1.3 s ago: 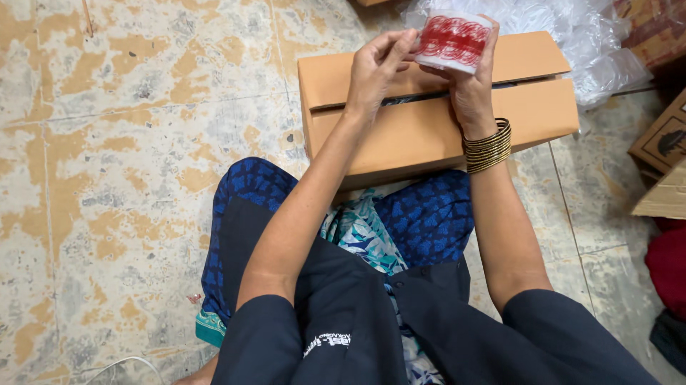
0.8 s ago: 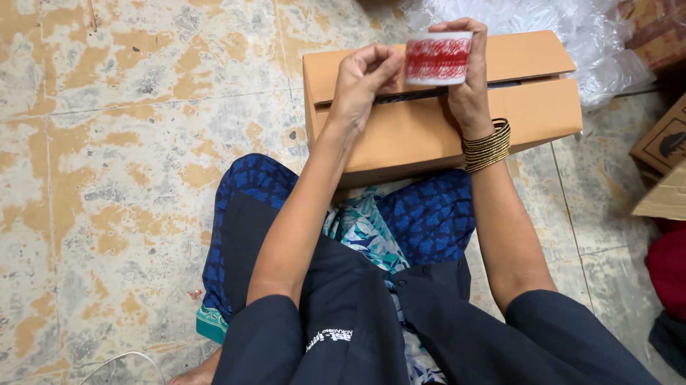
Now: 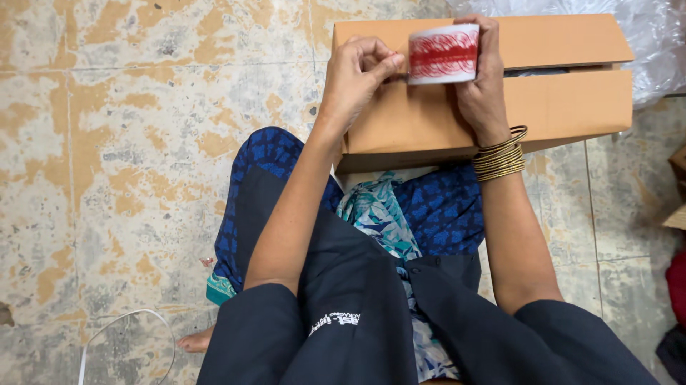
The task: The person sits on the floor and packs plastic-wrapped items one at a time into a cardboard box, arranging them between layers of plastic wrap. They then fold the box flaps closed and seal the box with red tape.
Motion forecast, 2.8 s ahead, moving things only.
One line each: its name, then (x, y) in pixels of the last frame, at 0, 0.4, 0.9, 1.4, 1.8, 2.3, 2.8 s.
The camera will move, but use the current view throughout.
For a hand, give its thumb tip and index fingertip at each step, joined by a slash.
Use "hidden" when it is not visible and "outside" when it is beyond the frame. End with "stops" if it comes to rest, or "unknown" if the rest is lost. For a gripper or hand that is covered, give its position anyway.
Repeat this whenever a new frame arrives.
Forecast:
red printed tape roll: (443, 55) (431, 68) (444, 51) (430, 43) (452, 38) (459, 31) (449, 43)
left hand: (399, 56)/(389, 60) (360, 68)/(354, 75) (334, 49)/(289, 4) (219, 62)/(164, 33) (240, 95)/(204, 82) (326, 115)/(315, 91) (298, 95)/(291, 82)
right hand: (449, 51)/(464, 25) (433, 58)/(461, 31) (449, 35)/(460, 10) (448, 27)/(465, 6) (465, 22)/outside (472, 24)/outside (462, 25)/(470, 10)

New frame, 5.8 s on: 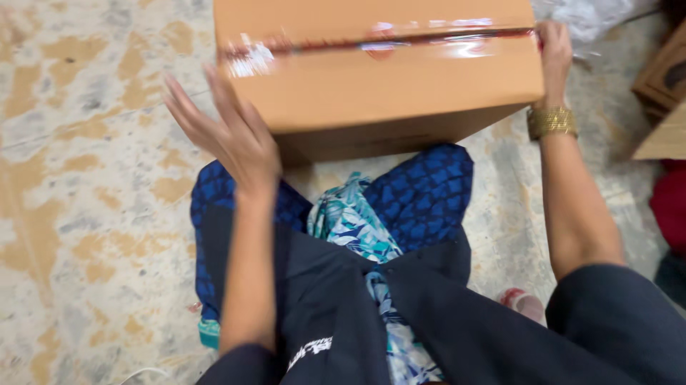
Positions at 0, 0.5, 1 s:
red printed tape roll: hidden (345, 141) (342, 155)
brown cardboard box: (381, 66) (311, 67) (240, 68)
right hand: (527, 32)/(532, 29) (329, 172)/(361, 119) (345, 164)/(349, 152)

